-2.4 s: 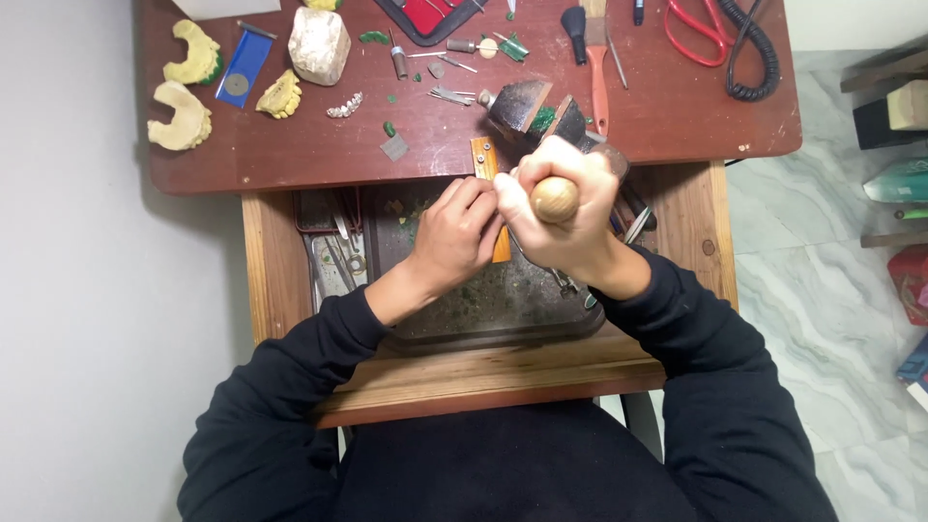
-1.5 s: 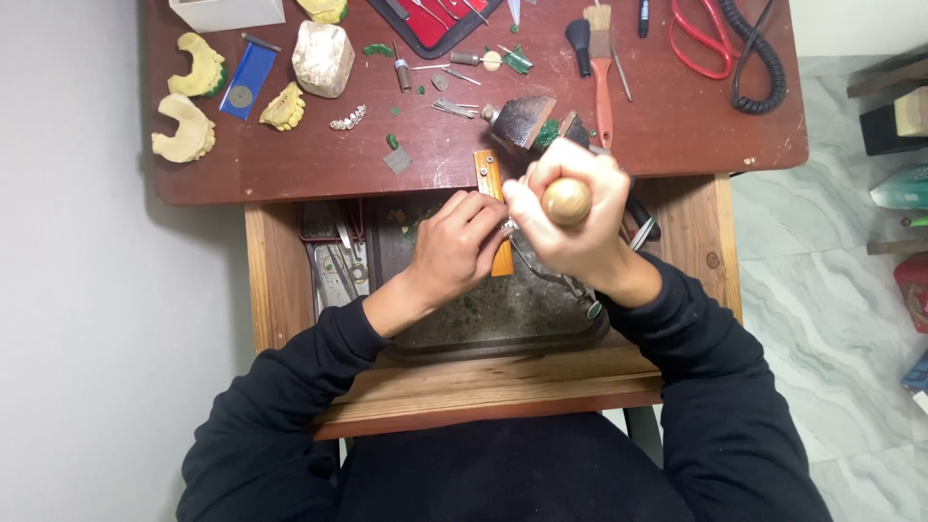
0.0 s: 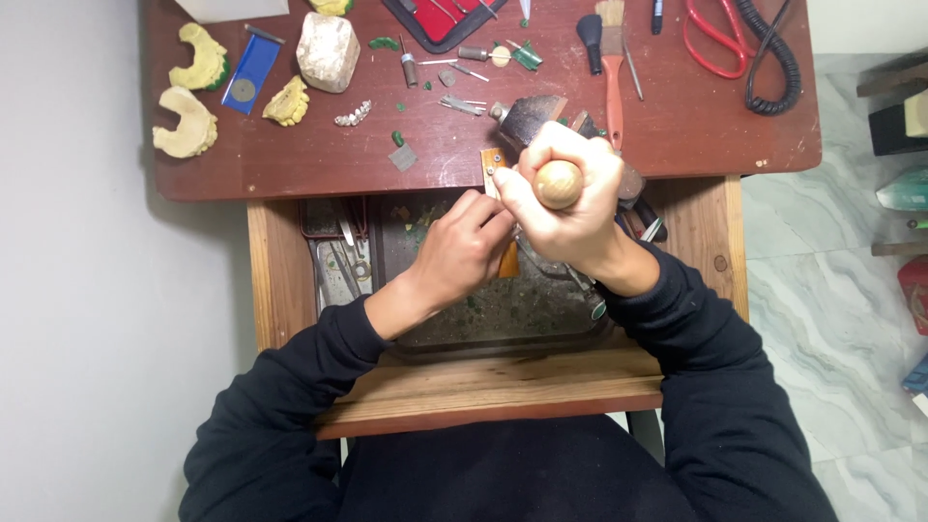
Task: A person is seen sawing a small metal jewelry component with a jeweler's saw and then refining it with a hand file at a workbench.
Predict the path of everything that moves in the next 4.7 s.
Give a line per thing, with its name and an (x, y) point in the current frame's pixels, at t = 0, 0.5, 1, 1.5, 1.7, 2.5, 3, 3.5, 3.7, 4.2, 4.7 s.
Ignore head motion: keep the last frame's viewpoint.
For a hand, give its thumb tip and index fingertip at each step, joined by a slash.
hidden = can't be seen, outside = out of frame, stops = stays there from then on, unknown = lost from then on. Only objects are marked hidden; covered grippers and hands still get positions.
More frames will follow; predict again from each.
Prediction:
jeweler's saw with wooden handle: (558, 184) (571, 169) (603, 166) (595, 163) (591, 161) (557, 149) (556, 145) (567, 162) (572, 165) (571, 157) (588, 142)
right hand: (502, 164)/(532, 191) (509, 151)/(540, 180) (522, 132)/(565, 171) (508, 146)/(532, 164) (511, 147)/(538, 173) (494, 140)/(519, 160) (495, 136)/(522, 158) (508, 136)/(539, 166) (513, 148)/(543, 172) (509, 142)/(533, 165) (505, 136)/(533, 159)

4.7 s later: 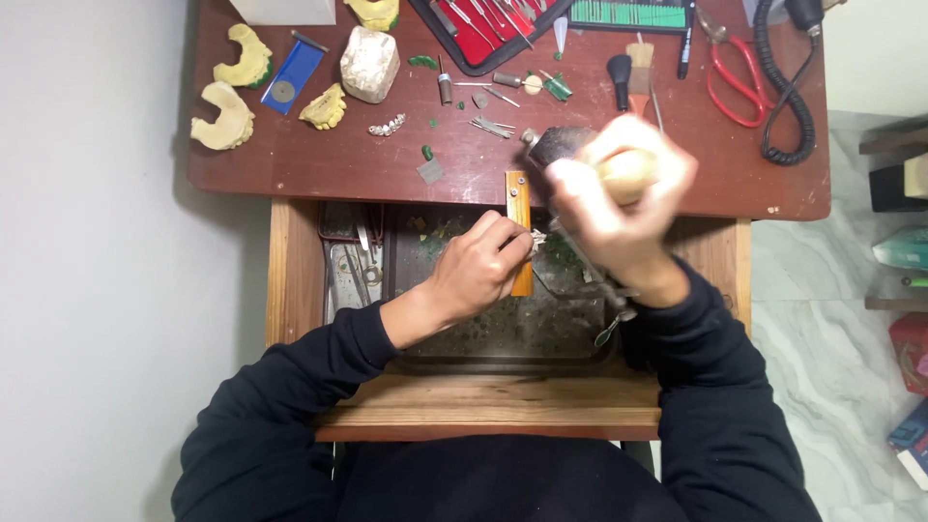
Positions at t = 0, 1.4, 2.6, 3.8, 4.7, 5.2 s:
jeweler's saw with wooden handle: (624, 177) (582, 182) (709, 369) (689, 498) (688, 492) (614, 395)
small branched silver jewelry casting: (536, 239) (536, 242) (582, 278) (641, 420) (634, 414) (561, 310)
left hand: (525, 251)/(524, 246) (526, 248)/(525, 243) (555, 291)/(565, 281) (620, 439)/(615, 456) (615, 454)/(609, 448) (565, 332)/(566, 314)
right hand: (543, 162)/(568, 188) (538, 155)/(559, 176) (622, 303)/(653, 337) outside outside (582, 495)/(637, 511)

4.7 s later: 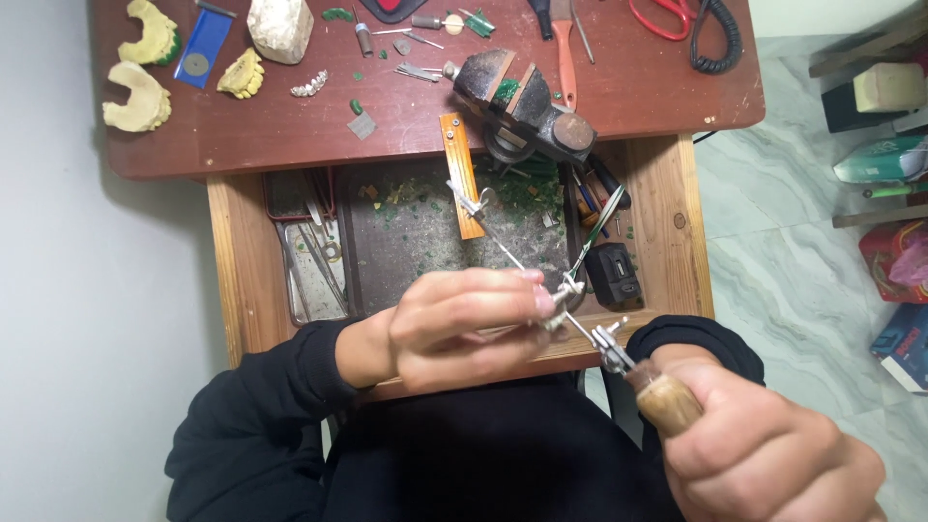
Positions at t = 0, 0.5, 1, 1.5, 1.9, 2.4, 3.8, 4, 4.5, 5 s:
jeweler's saw with wooden handle: (635, 374) (543, 284) (543, 213) (508, 128) (528, 132) (559, 130) (496, 97) (490, 107) (483, 118) (485, 113)
small branched silver jewelry casting: (563, 296) (504, 233) (489, 184) (475, 177) (477, 176) (478, 170) (473, 182) hidden hidden hidden
left hand: (549, 337)/(542, 333) (510, 253)/(511, 237) (489, 204)/(482, 200) (474, 177)/(470, 175) (473, 179)/(463, 178) (472, 179)/(469, 176) (474, 178)/(468, 178) (471, 174)/(468, 173) stops
right hand: (715, 487)/(776, 503) (519, 380)/(578, 388) (491, 189)/(514, 218) (457, 106)/(488, 135) (459, 114)/(490, 138) (490, 110)/(520, 138) (435, 90)/(459, 107) (438, 95)/(463, 114) (435, 107)/(461, 126) (436, 107)/(463, 122)

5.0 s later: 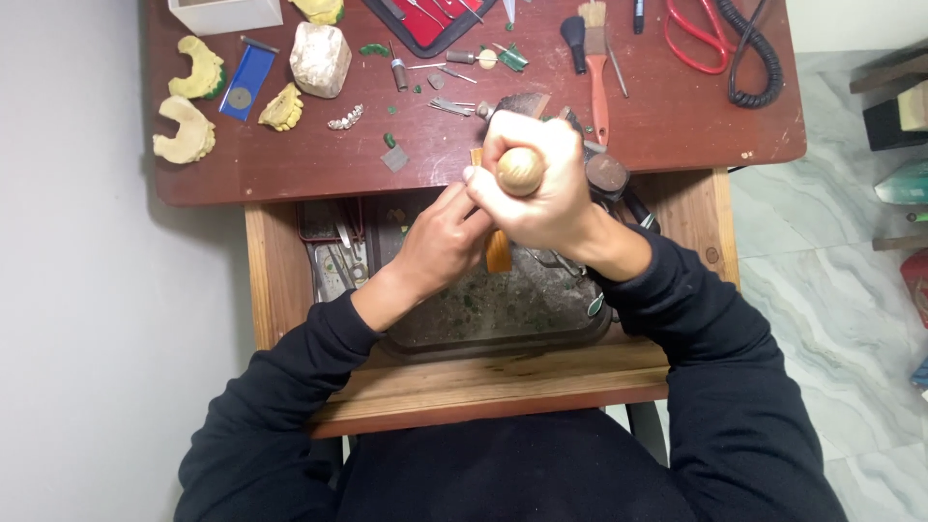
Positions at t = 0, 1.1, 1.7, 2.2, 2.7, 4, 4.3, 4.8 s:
jeweler's saw with wooden handle: (519, 171) (555, 169) (526, 171) (544, 175) (548, 170) (540, 176) (561, 174) (529, 190)
left hand: (495, 218)/(496, 219) (495, 218)/(496, 212) (496, 215)/(493, 216) (495, 218)/(491, 218) (498, 215)/(493, 219) (498, 218)/(492, 225) (502, 223)/(497, 221) (483, 221)/(479, 231)
right hand: (471, 164)/(498, 179) (489, 147)/(517, 174) (487, 157)/(507, 177) (491, 162)/(514, 186) (496, 159)/(515, 181) (487, 161)/(514, 183) (500, 161)/(532, 183) (484, 174)/(508, 201)

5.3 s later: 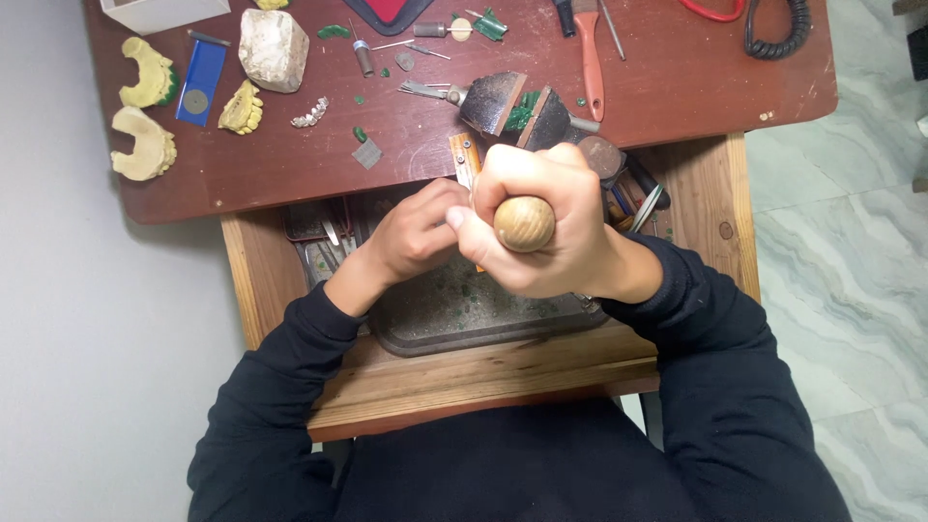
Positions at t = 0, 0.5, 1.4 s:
jeweler's saw with wooden handle: (523, 223) (531, 236) (479, 150)
left hand: (474, 223)/(471, 231) (476, 223)/(481, 222) (476, 219)/(484, 212)
right hand: (453, 203)/(498, 239) (462, 210)/(509, 242) (426, 161)/(461, 165)

